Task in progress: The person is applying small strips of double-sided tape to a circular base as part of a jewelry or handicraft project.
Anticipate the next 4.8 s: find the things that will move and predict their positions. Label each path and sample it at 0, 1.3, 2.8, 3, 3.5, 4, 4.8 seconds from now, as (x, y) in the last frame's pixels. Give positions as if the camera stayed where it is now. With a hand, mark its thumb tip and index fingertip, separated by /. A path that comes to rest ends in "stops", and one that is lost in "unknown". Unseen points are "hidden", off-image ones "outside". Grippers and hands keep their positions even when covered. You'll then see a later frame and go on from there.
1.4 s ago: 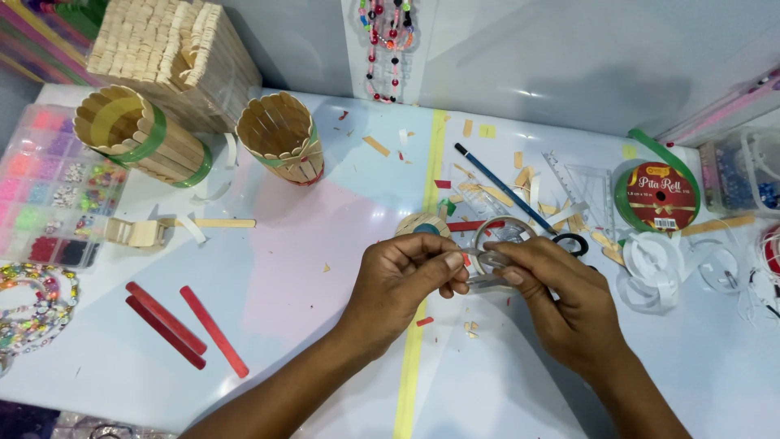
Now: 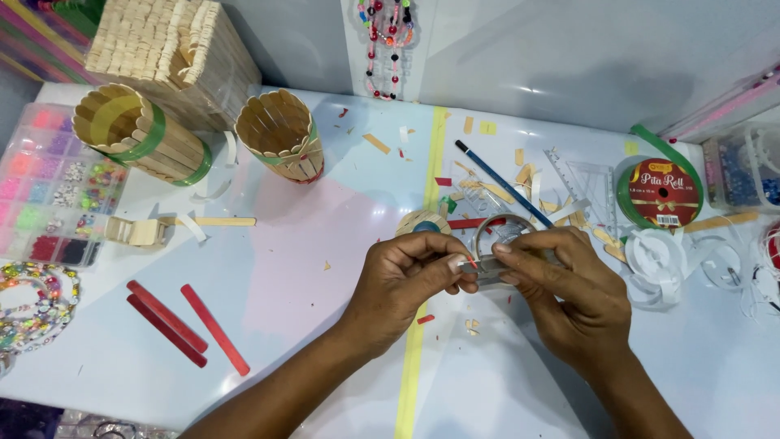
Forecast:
yellow and clear utility knife: (502, 268) (504, 268) (532, 278) (535, 279) (530, 288) (525, 294) (546, 274)
tiny red stick piece: (472, 262) (472, 258) (481, 267) (485, 267) (481, 277) (483, 282) (476, 265)
left hand: (462, 262)/(470, 259) (459, 258)/(466, 257) (477, 271)/(477, 271) (479, 271)/(480, 266) (474, 279)/(474, 283) (476, 282)/(476, 291) (470, 264)/(472, 264)
right hand: (507, 272)/(503, 248) (509, 273)/(506, 247) (487, 276)/(491, 276) (491, 276)/(495, 276) (480, 285)/(489, 289) (488, 288)/(489, 290) (498, 275)/(494, 263)

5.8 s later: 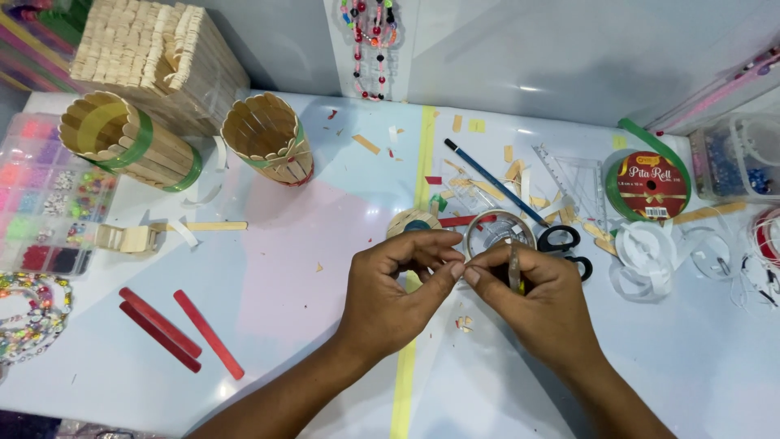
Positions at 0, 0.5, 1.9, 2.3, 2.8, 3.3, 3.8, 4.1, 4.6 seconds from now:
yellow and clear utility knife: (514, 268) (531, 217) (574, 276) stops
tiny red stick piece: (464, 263) hidden (453, 268) (456, 264) (464, 260) (514, 232) (499, 257) (514, 283) (528, 263)
left hand: (460, 265)/(458, 240) (425, 232)/(414, 207) (439, 272)/(446, 233) (439, 262)/(448, 229) (436, 258)/(450, 243) (383, 228)/(408, 231) (385, 230)/(407, 227) (437, 257)/(453, 249) (447, 281)/(458, 272)
right hand: (468, 274)/(467, 274) (538, 234)/(520, 214) (461, 282)/(453, 275) (461, 273)/(453, 270) (470, 267)/(462, 262) (519, 236)/(516, 229) (511, 268)/(506, 263) (529, 290)/(522, 294) (541, 272)/(536, 275)

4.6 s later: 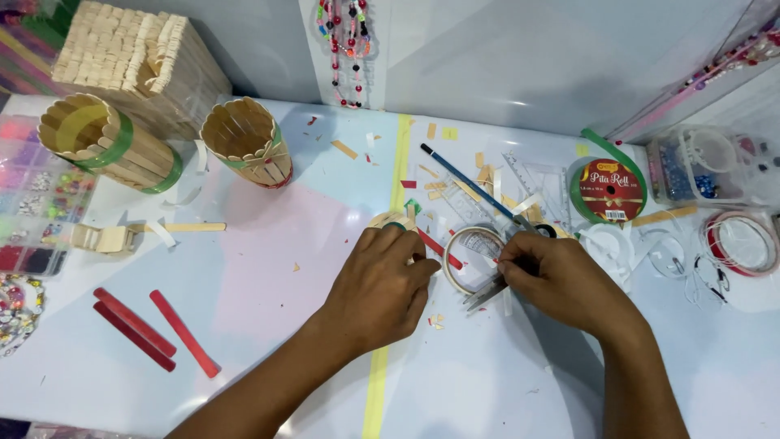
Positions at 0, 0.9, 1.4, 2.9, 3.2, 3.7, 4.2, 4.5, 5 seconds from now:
white double-sided tape roll: (474, 260) (472, 252) (468, 276) (426, 284) (425, 286) (424, 283) (422, 289) (441, 295) (425, 279)
tiny red stick piece: (496, 261) (510, 276) (500, 267) (452, 267) (447, 260) (456, 256) (450, 258) (448, 260) (448, 266)
left hand: (419, 278)/(430, 270) (428, 263)/(445, 268) (441, 281)/(449, 256) (433, 249)/(438, 260) (435, 252)/(442, 258) (432, 266)/(452, 247) (436, 260)/(442, 258) (440, 261)/(440, 265) (425, 251)/(426, 252)
right hand: (508, 269)/(504, 272) (513, 278)/(507, 280) (506, 270)/(503, 274) (459, 276)/(455, 283) (451, 274)/(446, 270) (462, 265)/(457, 265) (455, 267)/(451, 267) (452, 268)/(447, 268) (449, 279)/(440, 279)

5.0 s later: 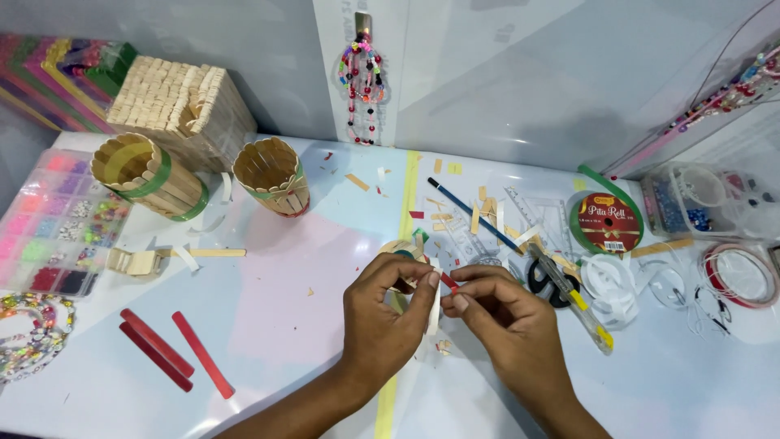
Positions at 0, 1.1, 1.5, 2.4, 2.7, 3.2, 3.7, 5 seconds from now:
white double-sided tape roll: (433, 302) (443, 284) (440, 285) (453, 294) (456, 296) (456, 298) (456, 297) (450, 303)
left hand: (433, 276)/(434, 277) (420, 273)/(428, 272) (447, 288)/(445, 269) (449, 292)/(451, 281) (454, 294)/(459, 285) (454, 295)/(459, 285) (451, 297)/(456, 286) (445, 303)/(456, 283)
right hand: (455, 302)/(447, 303) (462, 293)/(459, 292) (465, 292)/(462, 295) (458, 300)/(452, 293) (460, 298)/(454, 295) (458, 296)/(458, 299) (457, 299)/(454, 297) (462, 304)/(456, 304)

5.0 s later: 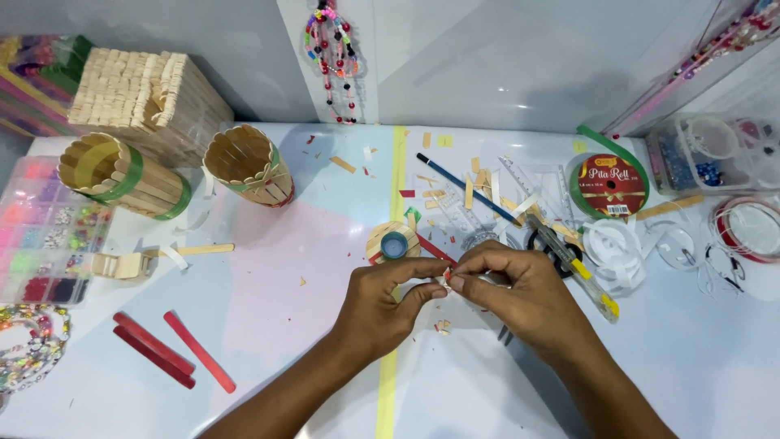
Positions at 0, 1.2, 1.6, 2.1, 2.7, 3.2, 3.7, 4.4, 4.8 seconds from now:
white double-sided tape roll: (444, 284) (442, 288) (442, 289) (441, 289) (440, 285) (441, 285) (441, 283) (476, 275) (461, 278)
tiny red stick piece: (447, 274) (442, 276) (440, 276) (440, 276) (435, 273) (434, 272) stops
left hand: (439, 285)/(448, 263) (437, 280)/(439, 278) (436, 283)/(440, 275) (440, 279)/(442, 279) (430, 272)/(436, 270) (428, 268)/(432, 270) (428, 267)/(432, 269) (431, 274)/(428, 264) (433, 272)/(430, 273)
right hand: (455, 285)/(450, 285) (446, 283)/(442, 282) (445, 282)/(440, 283) (442, 280)/(443, 286) (445, 280)/(439, 281) (445, 279)/(437, 280) (449, 279)/(449, 277) (455, 277)/(451, 258) (449, 280)/(443, 265)

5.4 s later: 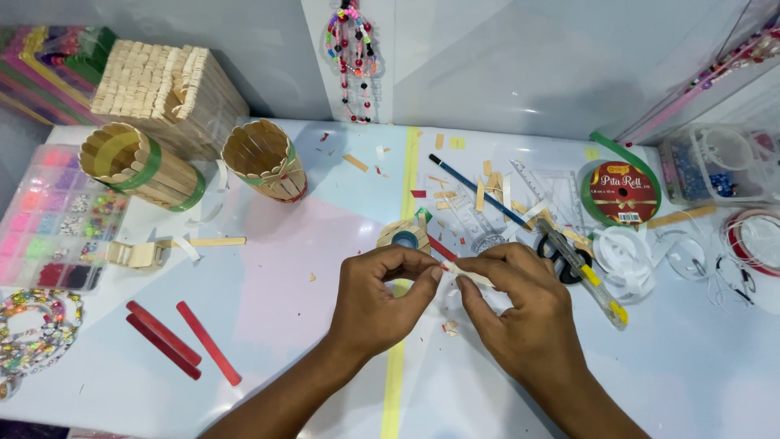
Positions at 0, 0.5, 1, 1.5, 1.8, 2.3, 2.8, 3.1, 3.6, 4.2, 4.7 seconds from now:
white double-sided tape roll: (475, 277) (471, 278) (469, 275) (469, 275) (465, 275) (481, 274) (443, 254) (378, 195) (382, 209) (400, 229) (440, 265)
small red stick offcut: hidden hidden hidden (406, 323) (406, 323) (406, 323) (406, 323) (406, 323) (450, 288) (505, 243) hidden
left hand: (438, 270)/(440, 271) (443, 270)/(443, 275) (441, 266)/(443, 265) (429, 259)/(431, 267) (424, 252)/(429, 264) (410, 241)/(419, 249) (416, 254)/(425, 238) (353, 196)/(356, 184) (352, 201)/(359, 181) (374, 215)/(382, 196) (417, 253)/(428, 236)
right hand: (461, 281)/(458, 263) (456, 281)/(451, 265) (458, 277)/(456, 259) (455, 276)/(455, 257) (453, 277)/(457, 260) (477, 267)/(476, 253) (476, 275)/(486, 249) (434, 312)/(425, 300) (406, 327)/(405, 326) (508, 255)/(508, 236) (480, 305)/(472, 294)

